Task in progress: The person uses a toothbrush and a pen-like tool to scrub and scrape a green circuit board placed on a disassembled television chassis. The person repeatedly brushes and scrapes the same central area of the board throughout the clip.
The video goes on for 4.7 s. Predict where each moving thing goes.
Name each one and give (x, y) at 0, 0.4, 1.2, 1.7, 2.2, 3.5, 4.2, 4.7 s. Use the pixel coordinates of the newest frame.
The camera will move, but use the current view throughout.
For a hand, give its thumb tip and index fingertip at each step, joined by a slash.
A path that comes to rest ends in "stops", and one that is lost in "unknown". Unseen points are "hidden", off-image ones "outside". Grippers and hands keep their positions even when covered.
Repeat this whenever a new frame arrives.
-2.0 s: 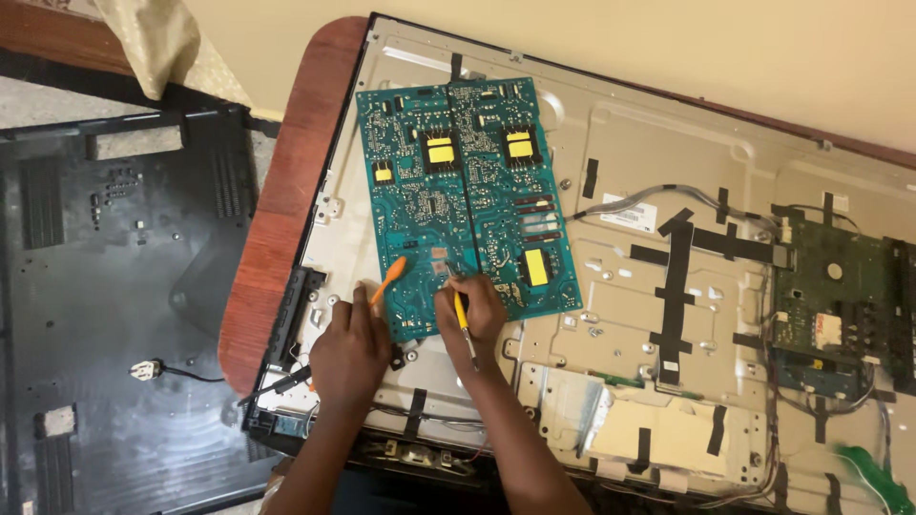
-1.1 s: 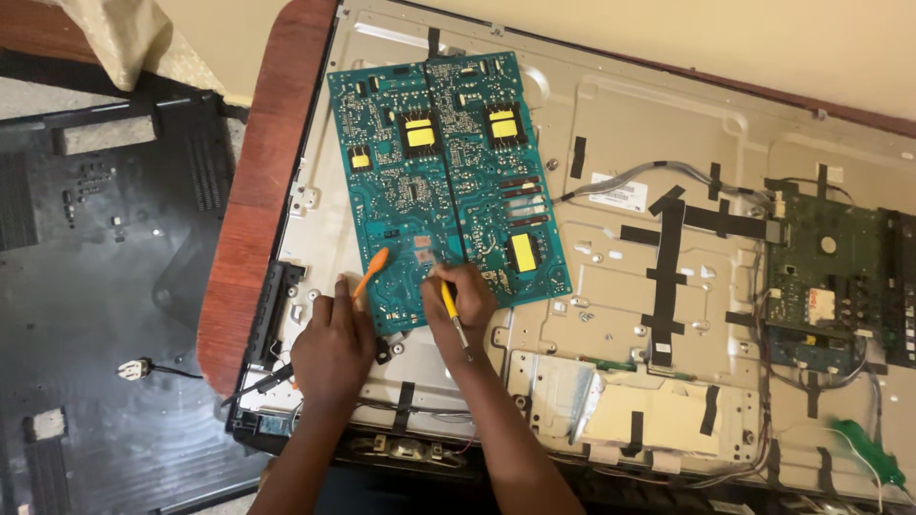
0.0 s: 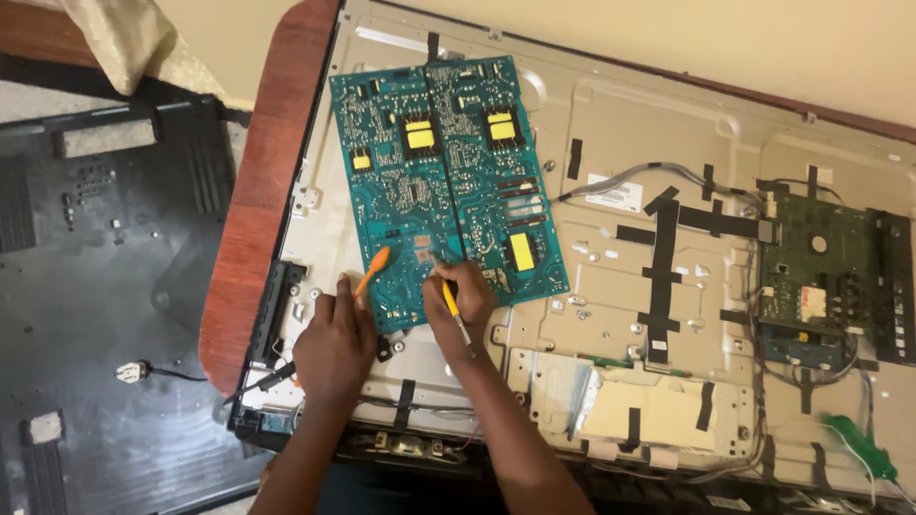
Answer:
orange toothbrush: (368, 276) (373, 270) (369, 274) (367, 271) (374, 273) (378, 273) (377, 274) (389, 267)
yellow pen-like scraping tool: (451, 300) (457, 298) (450, 300) (442, 299) (448, 299) (447, 297) (452, 295) (472, 324)
left hand: (362, 300)/(345, 275) (361, 304)/(345, 273) (359, 301)/(344, 272) (363, 302)/(347, 272) (361, 303)/(345, 274) (368, 297)/(353, 272) (369, 297)/(353, 273) (366, 282)/(371, 262)
right hand: (443, 269)/(447, 269) (444, 268)/(449, 266) (440, 268)/(445, 265) (431, 275)/(438, 271) (431, 269)/(440, 265) (436, 270)/(441, 265) (440, 267)/(447, 264) (457, 299)/(468, 297)

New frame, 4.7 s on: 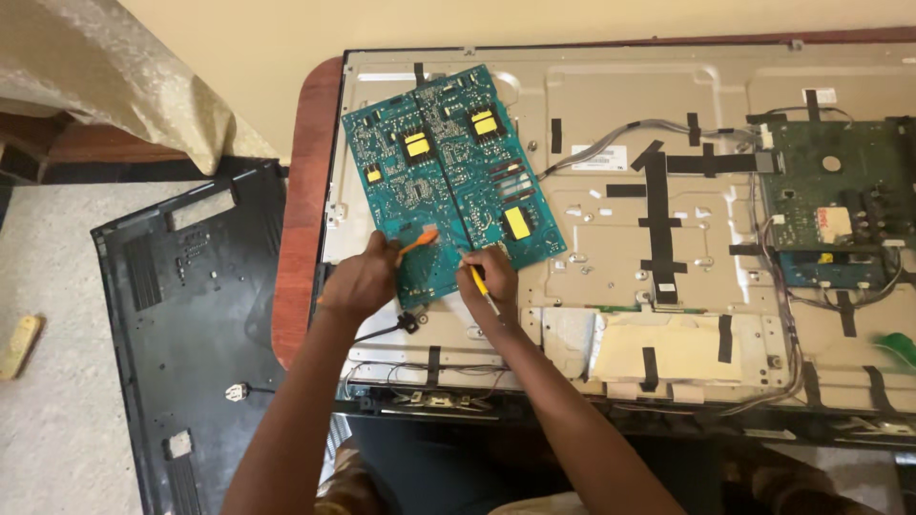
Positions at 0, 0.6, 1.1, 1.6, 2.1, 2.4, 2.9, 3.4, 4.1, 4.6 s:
orange toothbrush: (408, 248) (415, 233) (419, 233) (419, 235) (407, 224) (395, 226) stops
yellow pen-like scraping tool: (479, 282) (472, 279) (470, 278) (477, 268) (480, 275) (484, 254) (484, 224) (451, 256) stops
left hand: (391, 261)/(394, 245) (390, 255)/(402, 217) (390, 255)/(402, 216) (392, 261)/(403, 224) (392, 253)/(386, 220) (389, 247)/(371, 226) stops
right hand: (464, 264)/(471, 258) (460, 261)/(465, 255) (457, 263)/(464, 256) (462, 257)/(468, 249) (467, 255)/(469, 245) (465, 241)/(464, 231) (458, 224)/(456, 214) (436, 236)/(437, 231) (436, 240)/(439, 234) (436, 238)/(443, 237)

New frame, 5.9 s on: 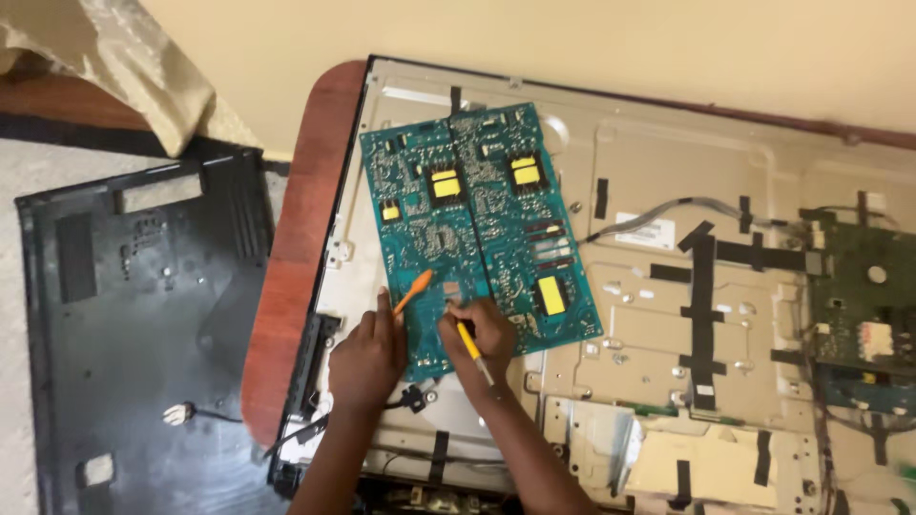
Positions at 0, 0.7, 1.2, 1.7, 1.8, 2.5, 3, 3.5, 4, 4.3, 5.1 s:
orange toothbrush: (408, 296) (408, 295) (408, 294) (407, 284) (407, 298) (407, 283) (398, 290) (398, 287) (398, 287) (399, 281) (398, 279)
yellow pen-like scraping tool: (468, 340) (468, 339) (469, 338) (474, 327) (470, 335) (474, 328) (497, 332) (473, 342) (466, 341) (473, 336) (463, 341)
right hand: (449, 306)/(458, 307) (449, 306)/(458, 305) (453, 305)/(460, 303) (451, 307)/(458, 305) (452, 301)/(461, 299) (454, 303)/(460, 300) (474, 313)/(477, 302) (460, 318)/(468, 317) (457, 316)/(463, 316) (458, 317)/(462, 314) (447, 322)/(455, 320)

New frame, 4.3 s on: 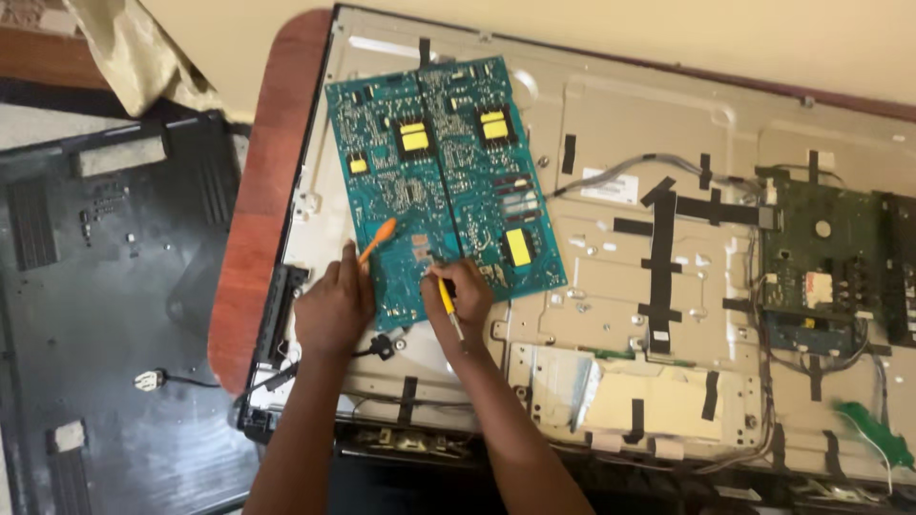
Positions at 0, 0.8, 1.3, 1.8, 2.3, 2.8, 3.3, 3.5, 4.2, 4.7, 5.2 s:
right hand: (432, 279)/(436, 276) (421, 284)/(428, 282) (415, 287)/(424, 283) (420, 283)/(425, 281) stops

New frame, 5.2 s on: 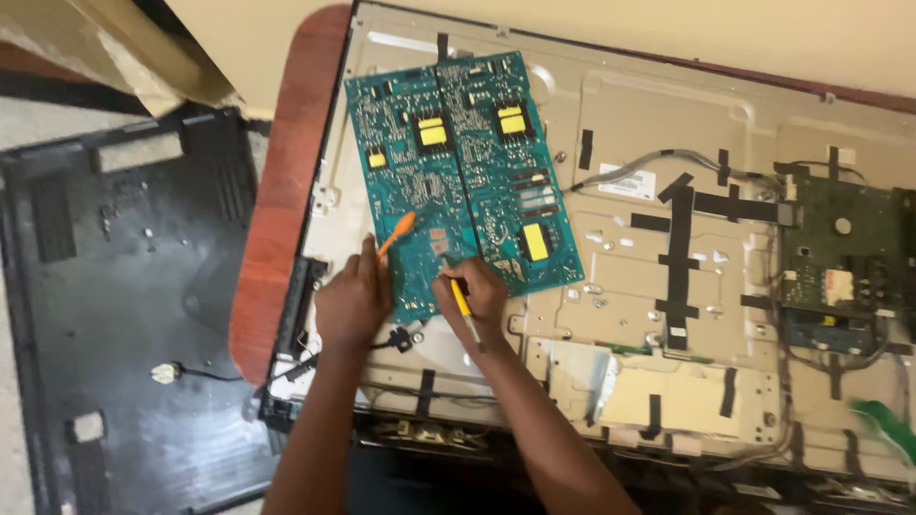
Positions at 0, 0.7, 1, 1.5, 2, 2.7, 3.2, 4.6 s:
orange toothbrush: (391, 239) (386, 241) (385, 239) (388, 244) (386, 243) (387, 259) (412, 262) (388, 225)
yellow pen-like scraping tool: (459, 299) (455, 296) (456, 297) (453, 297) (448, 290) (496, 286) (462, 303) (486, 295)
left hand: (381, 265)/(367, 241) (377, 265)/(365, 243) (378, 266)/(365, 241) (380, 267)/(367, 245) (377, 263)/(363, 239) (371, 288)/(362, 251) (408, 288)/(378, 252) (367, 254)/(367, 214)
right hand: (443, 274)/(450, 276) (438, 276)/(446, 276) (440, 272)/(449, 275) (439, 273)/(447, 272) (432, 270)/(442, 264) (471, 276)/(467, 265) (449, 295)/(452, 286) (459, 286)/(464, 284)

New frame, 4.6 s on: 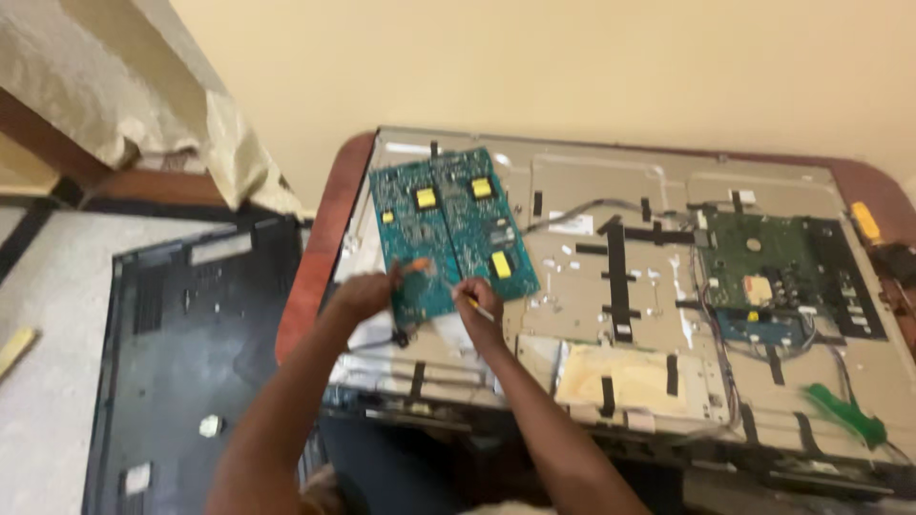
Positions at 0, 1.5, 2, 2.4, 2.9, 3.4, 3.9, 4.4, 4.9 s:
orange toothbrush: (408, 269) (414, 273) (414, 275) (405, 274) (388, 269) stops
yellow pen-like scraping tool: (474, 303) (466, 304) (466, 301) (463, 302) (459, 300) (445, 283) stops
left hand: (392, 289)/(394, 262) (387, 285)/(410, 258) (388, 291)/(406, 262) (383, 293)/(396, 261) (392, 310)/(377, 272) (393, 309)/(376, 281) stops
right hand: (454, 296)/(458, 296) (450, 295)/(453, 295) (451, 294)/(452, 294) (448, 293)/(451, 291) (445, 294)/(448, 289) (445, 287)/(444, 272) (449, 294)/(454, 289) stops

